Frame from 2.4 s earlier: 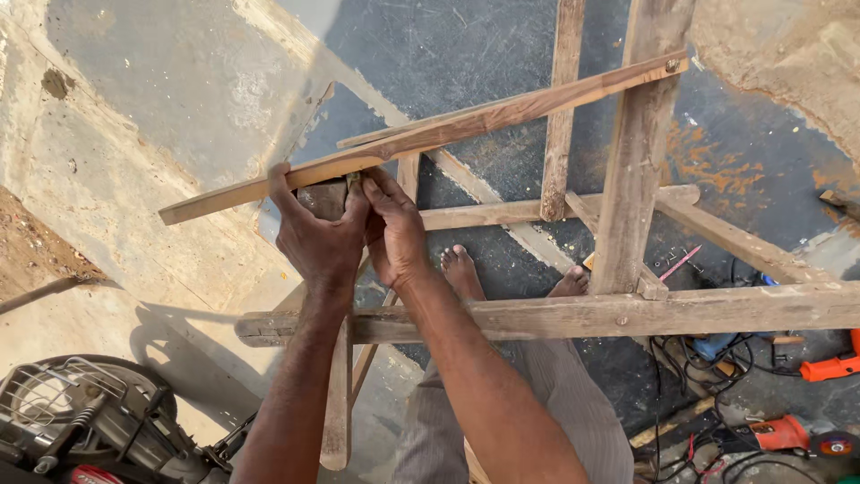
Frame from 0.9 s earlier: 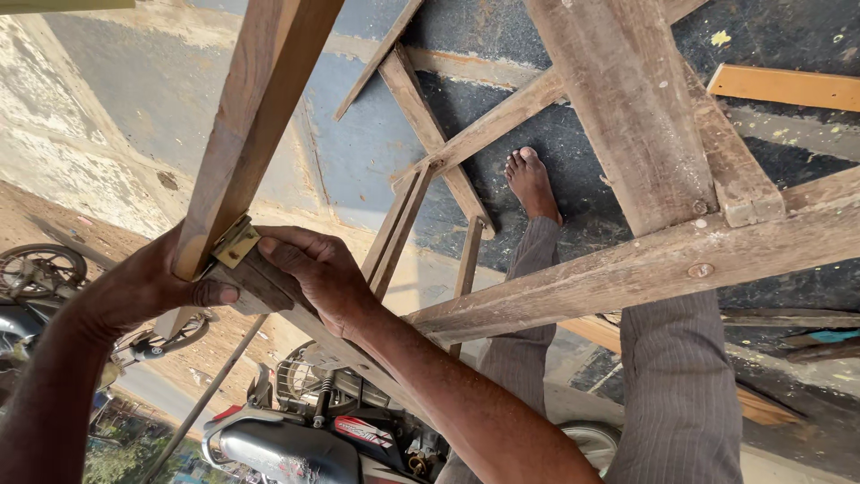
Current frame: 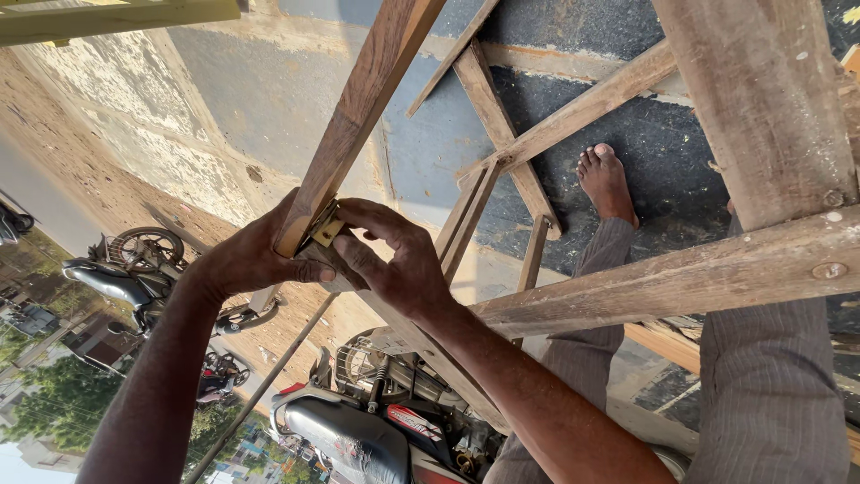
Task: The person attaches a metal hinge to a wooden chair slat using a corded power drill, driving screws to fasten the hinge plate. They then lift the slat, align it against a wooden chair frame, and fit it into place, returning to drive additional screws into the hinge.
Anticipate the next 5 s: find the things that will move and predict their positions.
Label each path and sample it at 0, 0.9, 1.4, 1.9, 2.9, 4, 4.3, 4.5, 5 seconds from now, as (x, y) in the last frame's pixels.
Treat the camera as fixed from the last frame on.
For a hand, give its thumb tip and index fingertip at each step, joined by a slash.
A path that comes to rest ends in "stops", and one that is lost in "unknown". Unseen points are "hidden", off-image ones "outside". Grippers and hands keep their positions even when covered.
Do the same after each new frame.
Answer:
rounded wooden chair slat: (339, 151) (335, 144) (343, 122) (355, 144) (341, 157) stops
brass hinge: (327, 227) (320, 230) (321, 223) (308, 231) (314, 230) (321, 226) stops
left hand: (328, 274)/(330, 197) (332, 269)/(317, 188) (331, 244)/(323, 190) (313, 260)/(310, 211) (329, 268)/(327, 198) (333, 264)/(333, 202) stops
right hand: (341, 248)/(344, 216) (320, 295)/(332, 229) (320, 289)/(332, 226) (307, 288)/(333, 245) (328, 216)/(328, 216) (329, 214)/(328, 219) (334, 225)/(344, 226) (333, 235)/(343, 227) (332, 233)/(341, 224)

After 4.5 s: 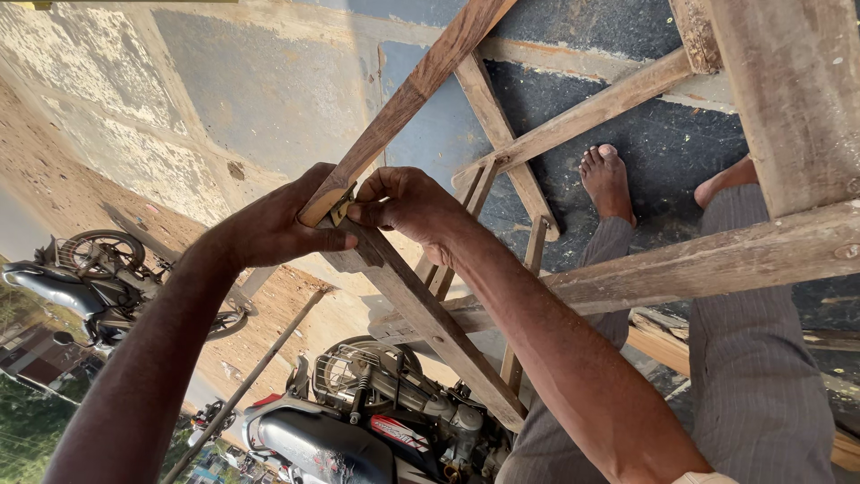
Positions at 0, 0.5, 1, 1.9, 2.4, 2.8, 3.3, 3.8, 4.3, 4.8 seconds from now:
rounded wooden chair slat: (372, 141) (370, 137) (370, 137) (406, 125) (464, 69) (466, 63) (447, 79) (464, 51) (440, 69) (432, 77)
brass hinge: (341, 210) (342, 205) (345, 202) (368, 190) hidden hidden hidden hidden hidden hidden
left hand: (355, 239)/(348, 180) (359, 242)/(350, 185) (361, 242)/(355, 182) (381, 232)/(373, 167) (419, 203)/(399, 132) (417, 208)/(394, 110) (398, 221)/(385, 139) (408, 210)/(387, 125) (420, 197)/(408, 155) (414, 197)/(410, 153)
right hand: (352, 215)/(361, 208) (354, 211)/(360, 204) (359, 203)/(360, 205) (408, 187)/(403, 186) (526, 221)/(529, 208) (526, 219)/(529, 208) (518, 224)/(521, 212) (518, 222)/(524, 210) (533, 210)/(537, 200) (543, 208)/(552, 196)

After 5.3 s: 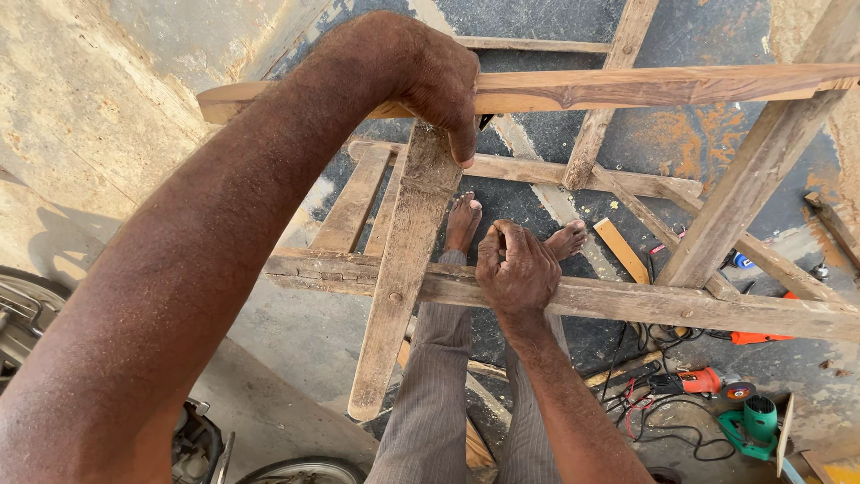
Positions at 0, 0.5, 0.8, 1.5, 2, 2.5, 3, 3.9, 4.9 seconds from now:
rounded wooden chair slat: (537, 91) (531, 89) (519, 88) outside (532, 340) (510, 275) (518, 251) (539, 251) (499, 257)
brass hinge: hidden hidden hidden hidden (502, 342) (485, 275) (503, 249) (526, 245) (482, 255)
blue corded drill: (733, 282) (733, 282) (733, 282) (733, 282) (733, 282) (733, 282) (696, 320) (592, 332) (583, 309)
pink pencil: (664, 245) (664, 245) (664, 245) (664, 245) (664, 245) (664, 245) (664, 245) (664, 245) (646, 254)
left hand: (459, 166)/(438, 124) (460, 165)/(440, 122) (449, 163)/(438, 97) (451, 468)/(466, 423) (493, 345)/(493, 318) (481, 274)/(491, 255) (492, 256)/(516, 232) (515, 255)/(530, 236) (477, 266)/(485, 246)
right hand: (497, 228)/(502, 223) (755, 178)/(809, 155) (778, 115)/(835, 56) outside (649, 347)/(642, 344) (601, 293)/(602, 290) (665, 290)/(677, 300) (586, 322)/(581, 318) (638, 250)/(634, 240)

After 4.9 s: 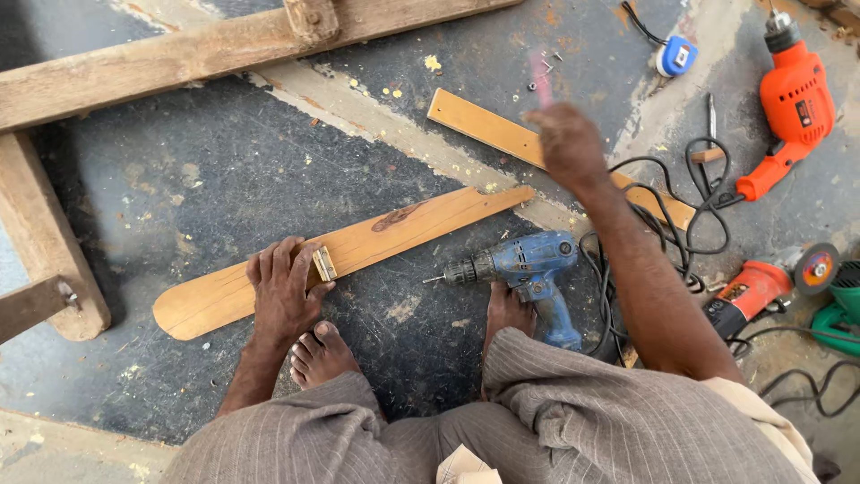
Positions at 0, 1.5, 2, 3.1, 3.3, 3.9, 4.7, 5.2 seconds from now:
rounded wooden chair slat: (349, 250) (423, 191) (422, 190) (422, 186) stops
brass hinge: (324, 263) (408, 200) (407, 201) (411, 195) (412, 194) (417, 189) (422, 185) (412, 189)
blue corded drill: (532, 263) (532, 263) (532, 263) (575, 243) (529, 229) (509, 211) (499, 183) (511, 171)
pink pencil: (542, 83) (480, 179) (437, 84) stops
left hand: (330, 288)/(316, 245) (413, 225)/(400, 180) (401, 230)/(395, 177) (418, 225)/(401, 173) (420, 219)/(404, 172) (423, 217)/(406, 172) (432, 212)/(422, 162) (402, 181)/(400, 180)
right hand: (539, 119)/(523, 108) (483, 174)/(490, 179) (564, 233)/(582, 245) (553, 258)/(571, 213) (515, 259)/(527, 226) (496, 245)/(510, 216) (498, 230)/(499, 219) (510, 223)/(502, 205)

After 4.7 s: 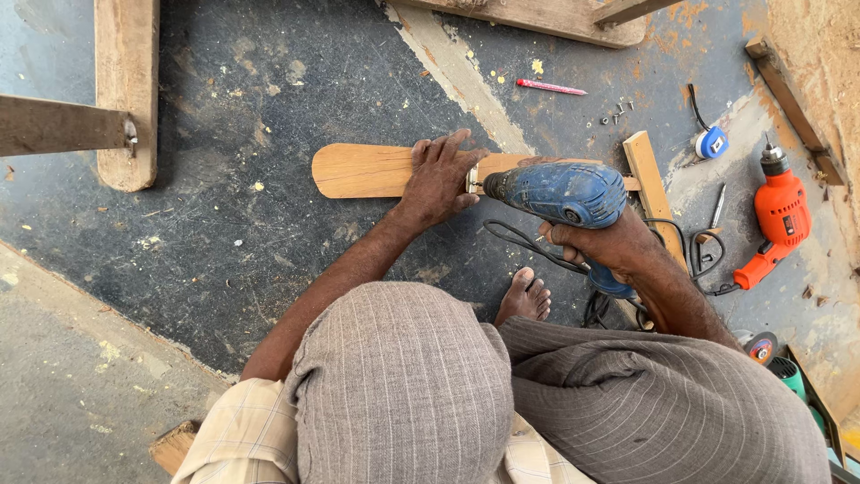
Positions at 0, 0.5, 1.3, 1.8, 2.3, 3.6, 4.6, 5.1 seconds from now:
brass hinge: (473, 179) (469, 177) (468, 179) (469, 181) (467, 179) (448, 188) stops
blue corded drill: (562, 194) (579, 186) (538, 171) (526, 151) (627, 226) (587, 283) stops
left hand: (472, 206)/(482, 158) (463, 167)/(459, 167) (470, 200)/(467, 156) (473, 196)/(468, 153) (467, 201)/(463, 158) (445, 210)/(437, 168) stops
right hand: (547, 232)/(548, 225) (562, 229)/(557, 213) (534, 212)/(539, 202) (529, 202)/(532, 185) (609, 268)/(589, 245) (458, 169)/(464, 171) (457, 211)/(454, 195) (453, 211)/(451, 198)

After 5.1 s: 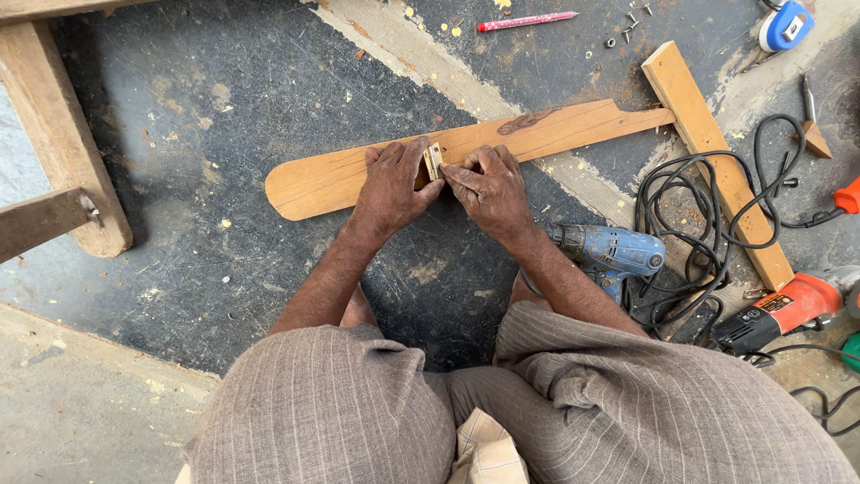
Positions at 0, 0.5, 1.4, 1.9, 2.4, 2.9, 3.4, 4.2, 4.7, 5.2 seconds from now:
brass hinge: (433, 161) (436, 159) (423, 161) (416, 155) (430, 149) (446, 142) (455, 137) (463, 136) stops
orange corded drill: (848, 196) (848, 196) hidden hidden outside (731, 199) (495, 241) (433, 238) (431, 230) (417, 238)
left hand: (442, 188)/(427, 139) (441, 185)/(425, 136) (428, 188)/(413, 138) (421, 182)/(408, 132) (433, 174)/(422, 121) (448, 167)/(434, 116) (455, 166)/(444, 113) (462, 165)/(452, 112) stops
right hand: (447, 186)/(444, 171) (452, 181)/(450, 167) (791, 183)/(795, 177) (810, 149)/(806, 146) outside/(844, 223) (767, 292)/(757, 229) (658, 254)/(666, 209) (627, 238)/(645, 202) (631, 236)/(648, 195) (620, 233)/(641, 141)

